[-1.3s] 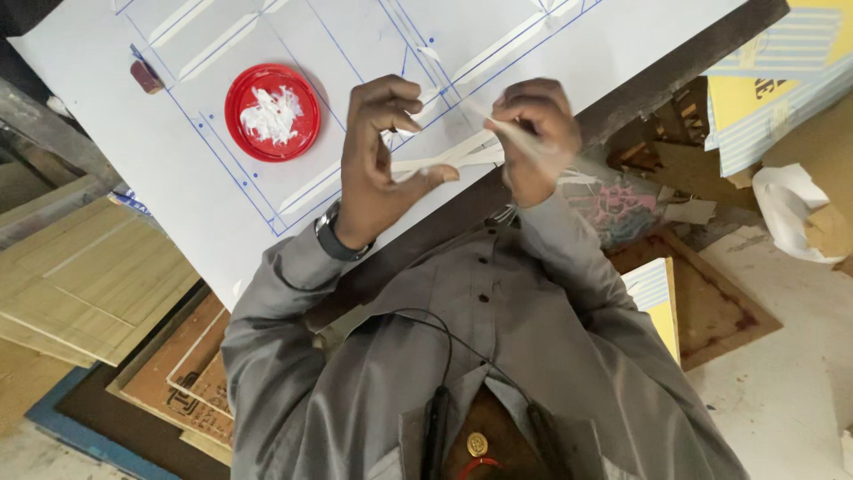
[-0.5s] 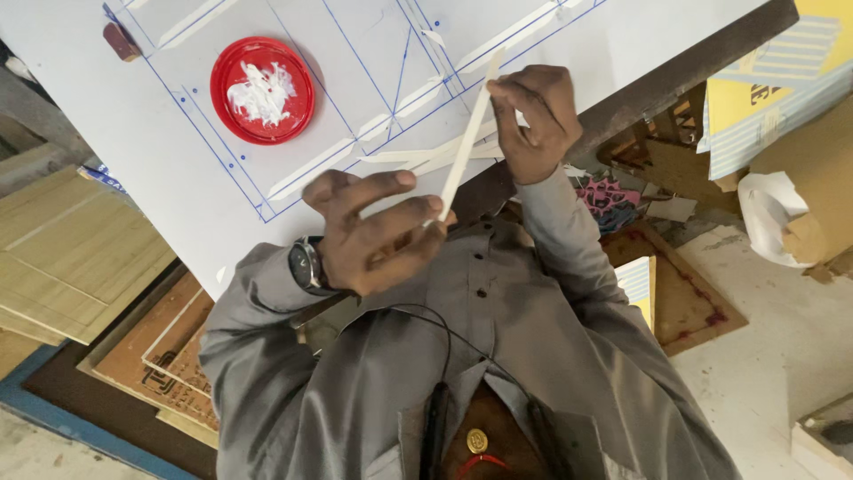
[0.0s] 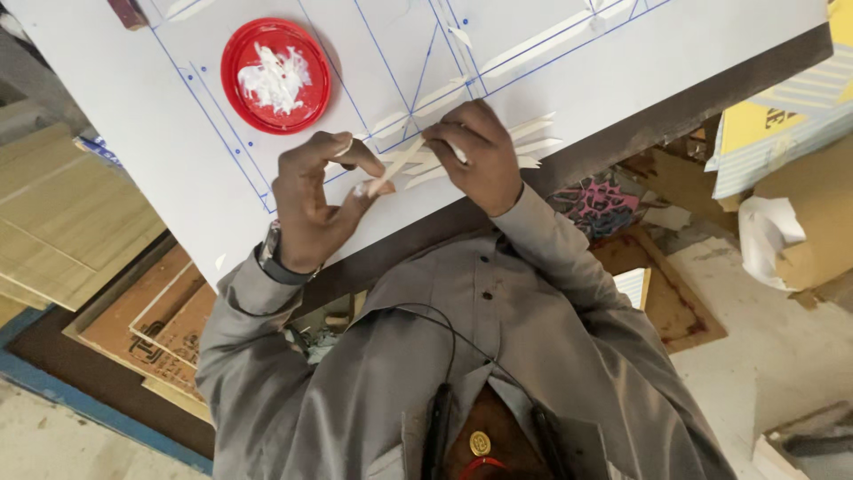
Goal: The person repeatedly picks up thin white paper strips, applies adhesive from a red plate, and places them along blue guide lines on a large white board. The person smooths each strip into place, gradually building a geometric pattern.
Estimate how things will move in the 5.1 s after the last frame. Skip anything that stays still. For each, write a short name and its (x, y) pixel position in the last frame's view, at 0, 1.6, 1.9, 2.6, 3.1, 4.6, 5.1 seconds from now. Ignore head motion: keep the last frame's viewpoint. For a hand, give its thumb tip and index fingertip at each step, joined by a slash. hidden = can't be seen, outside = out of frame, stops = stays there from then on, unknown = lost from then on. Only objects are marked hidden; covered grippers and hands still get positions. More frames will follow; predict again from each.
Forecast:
thin white paper strip: (404, 157) hidden hidden outside outside outside outside
right hand: (426, 139)/(428, 128) (430, 71)/(418, 71) (424, 77)/(415, 77) (423, 94)/(386, 78) stops

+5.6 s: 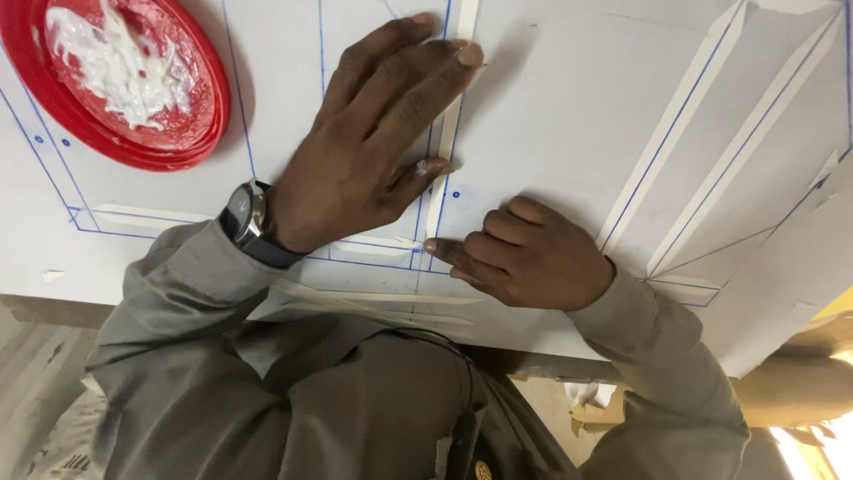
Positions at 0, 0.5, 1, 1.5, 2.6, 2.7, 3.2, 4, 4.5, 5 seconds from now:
thin white paper strip: (452, 107) (445, 105) (444, 106) (443, 106) (459, 106) (462, 104) (512, 140) stops
thin white paper strip: (387, 303) (387, 303) (387, 303) (387, 303) (387, 303) (387, 303) (387, 303) (460, 283) (511, 304) (538, 296)
left hand: (454, 165)/(465, 63) (452, 144)/(457, 47) (422, 113)/(429, 24) (441, 115)/(432, 14) (456, 132)/(441, 30) (451, 128)/(445, 30) (499, 130)/(490, 30) (301, 252)/(281, 219) (299, 149)/(272, 95) (301, 156)/(275, 80)
right hand: (455, 263)/(425, 237) (454, 262)/(424, 239) (452, 269)/(425, 243) (449, 274)/(424, 241) (451, 284)/(427, 246) (452, 287)/(429, 249) (509, 242)/(513, 230) (538, 303)/(522, 283) (587, 306)/(587, 312) (598, 301)/(598, 308)

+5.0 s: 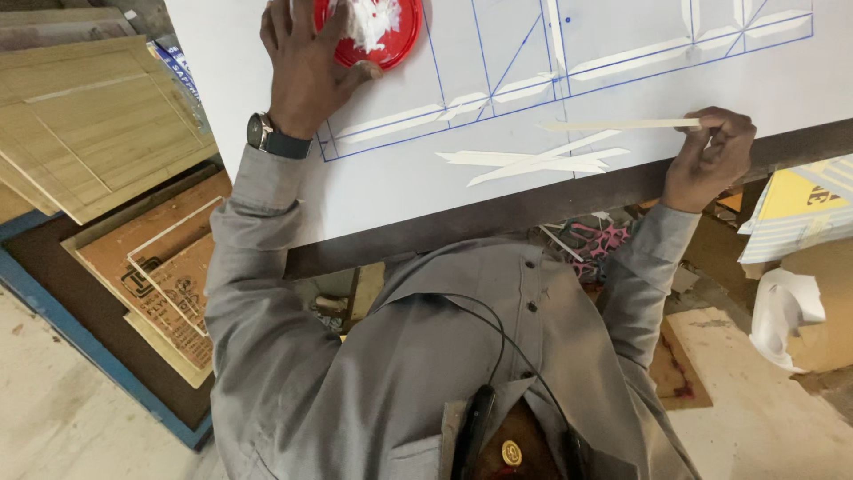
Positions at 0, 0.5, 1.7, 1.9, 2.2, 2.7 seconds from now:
thin white paper strip: (624, 124) (601, 154) (587, 169) (590, 167) (651, 170) (678, 165)
left hand: (373, 76)/(341, 10) (403, 85)/(399, 44) (547, 213)/(563, 193) (553, 216)/(549, 194) (588, 184)/(570, 155) (577, 175)/(560, 154)
right hand: (703, 116)/(706, 121) (681, 133)/(684, 133) (671, 118)/(668, 125) (678, 121)/(684, 124) (612, 159)/(608, 139) (616, 167)/(618, 160)

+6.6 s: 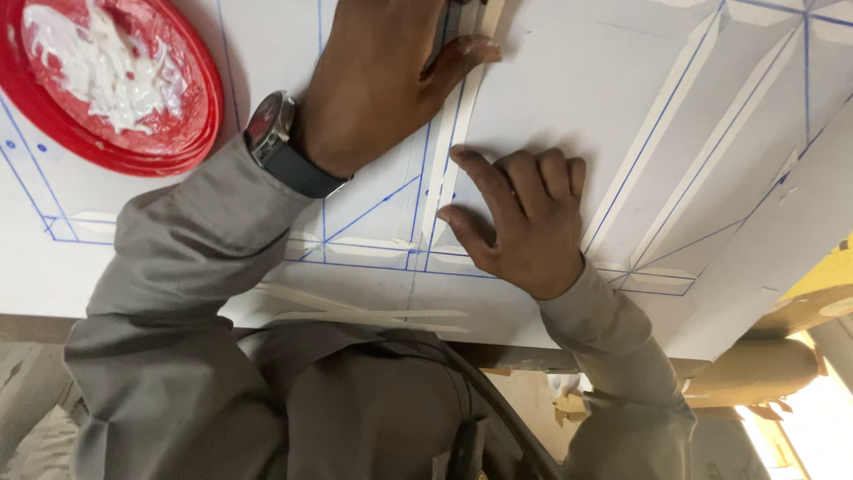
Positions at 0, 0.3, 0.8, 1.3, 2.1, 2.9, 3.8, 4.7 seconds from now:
red plate of white adhesive: (104, 73) (104, 73) (104, 73) (104, 73) (104, 73) (104, 73) (104, 73) (107, 33)
thin white paper strip: (464, 107) (459, 113) (453, 116) (456, 115) (457, 116) (475, 113) (506, 132) (506, 132)
left hand: (483, 42)/outside (482, 44)/outside (483, 42)/outside (439, 10)/outside (423, 19)/outside (440, 34)/(444, 25) unknown

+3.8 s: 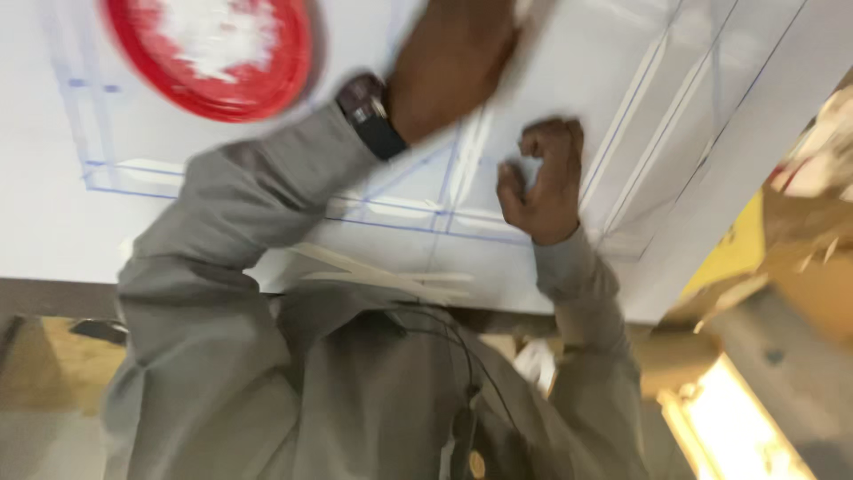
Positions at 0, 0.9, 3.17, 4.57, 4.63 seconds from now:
red plate of white adhesive: (208, 37) outside (239, 27) (399, 155) (399, 155)
thin white paper strip: (404, 277) (404, 277) (449, 265) (526, 276) (527, 290)
right hand: (508, 169)/(524, 147) (486, 249)/(506, 236) (498, 276)/(506, 267) (533, 289)/(538, 299) (541, 294)/(543, 302)

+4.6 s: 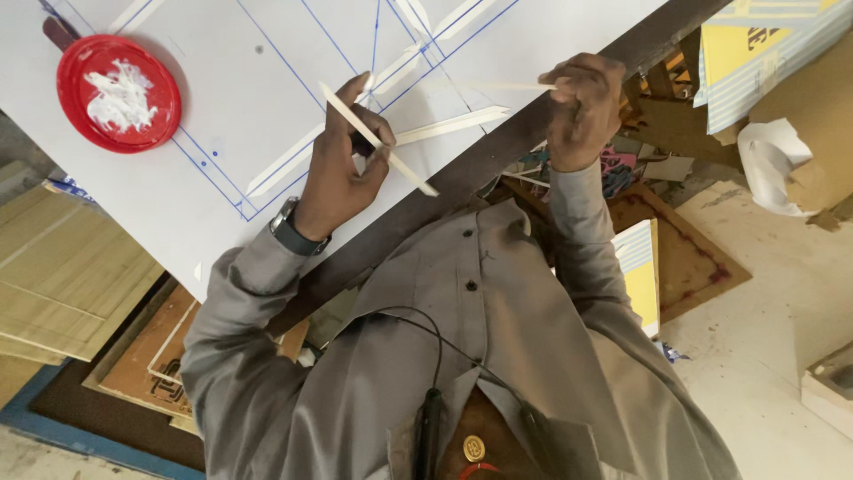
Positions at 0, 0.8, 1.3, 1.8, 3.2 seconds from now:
thin white paper strip: (513, 87) (450, 193) (478, 165) (518, 126) (482, 135)
short white paper strip: (377, 140) (447, 90) stops
left hand: (384, 148)/(356, 78) (484, 161)/(481, 135) (483, 200)/(475, 180) (469, 202)/(451, 192) (481, 203)/(471, 200)
right hand: (556, 74)/(555, 80) (491, 109)/(499, 120) (519, 105)/(512, 108) (574, 84)/(600, 57) (501, 79)/(501, 77)

